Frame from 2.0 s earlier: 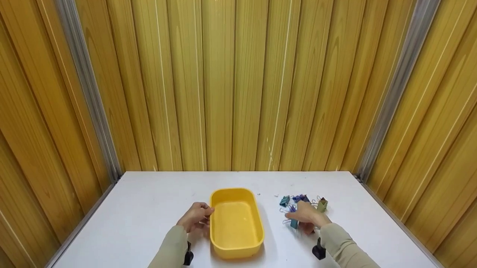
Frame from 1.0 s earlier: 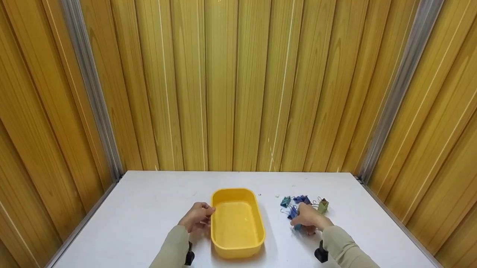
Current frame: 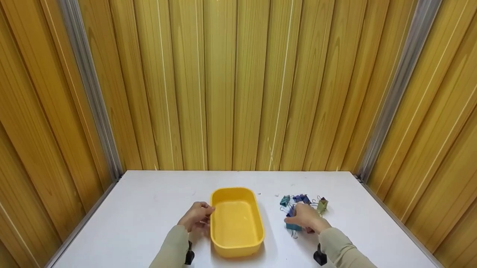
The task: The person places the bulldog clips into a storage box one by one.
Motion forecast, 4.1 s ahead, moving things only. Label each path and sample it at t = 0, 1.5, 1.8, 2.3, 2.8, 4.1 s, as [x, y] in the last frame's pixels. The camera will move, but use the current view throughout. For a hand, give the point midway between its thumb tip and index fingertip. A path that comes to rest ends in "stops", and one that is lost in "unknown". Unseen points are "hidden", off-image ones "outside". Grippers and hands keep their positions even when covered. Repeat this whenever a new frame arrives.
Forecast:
teal bulldog clip: [293, 226] hidden hidden [257, 199] [235, 201] [220, 220]
right hand: [294, 222] [284, 203] [276, 199] [258, 196] [236, 200] [291, 208]

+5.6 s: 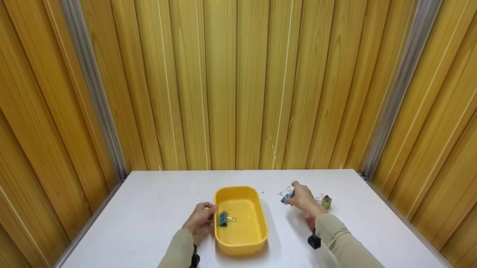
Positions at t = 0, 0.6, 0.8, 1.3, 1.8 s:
blue bulldog clip: [291, 195] [282, 191] [278, 190] [263, 191] [253, 197]
right hand: [292, 196] [282, 192] [277, 191] [262, 193] [252, 199]

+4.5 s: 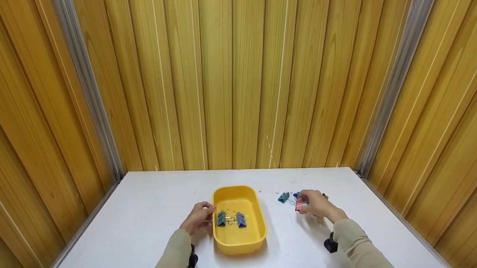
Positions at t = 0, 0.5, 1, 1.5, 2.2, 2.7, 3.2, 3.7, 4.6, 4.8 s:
pink bulldog clip: [300, 204] [292, 197] [280, 193] [264, 192] [246, 196] [238, 210] stops
right hand: [302, 209] [295, 200] [283, 196] [268, 195] [250, 198] [251, 198] [284, 192] [285, 202] stops

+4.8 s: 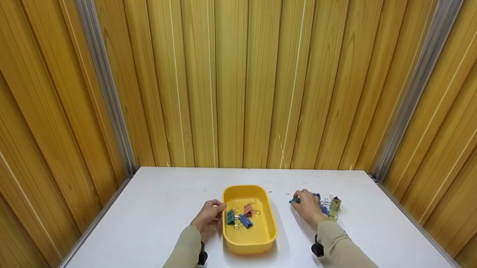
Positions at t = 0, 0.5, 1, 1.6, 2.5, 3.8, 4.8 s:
teal bulldog clip: [294, 200] [291, 196] [280, 192] [267, 191] [258, 218] stops
right hand: [297, 203] [293, 199] [281, 195] [269, 195] [260, 199] [342, 206] [342, 204]

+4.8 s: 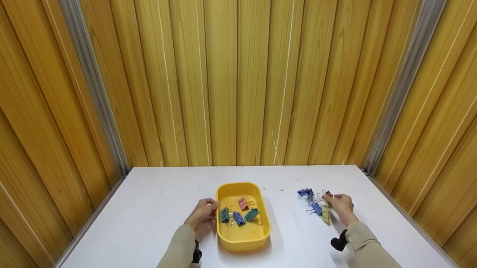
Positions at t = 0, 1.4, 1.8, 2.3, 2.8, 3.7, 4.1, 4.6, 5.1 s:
olive yellow bulldog clip: [328, 198] [311, 182] [303, 179] [291, 179] [271, 180] [249, 208] stops
dark pink bulldog clip: [329, 194] [329, 194] [329, 194] [329, 194] [329, 194] [329, 194] [329, 195] [328, 197] [326, 203]
right hand: [334, 199] [314, 183] [307, 180] [294, 179] [273, 182] [285, 184] [323, 187] [331, 198] [337, 203]

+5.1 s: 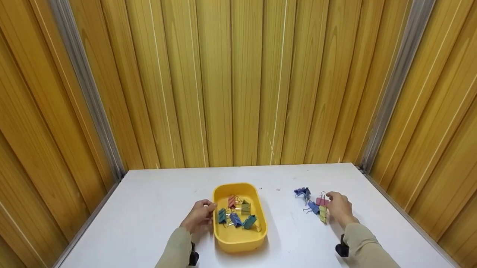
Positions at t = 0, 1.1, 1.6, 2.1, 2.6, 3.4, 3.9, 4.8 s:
dark pink bulldog clip: [322, 202] [322, 200] [321, 195] [312, 186] [300, 183] [275, 182] [257, 185] [235, 211]
right hand: [333, 201] [322, 204] [322, 198] [312, 190] [300, 186] [274, 186] [257, 189] unknown

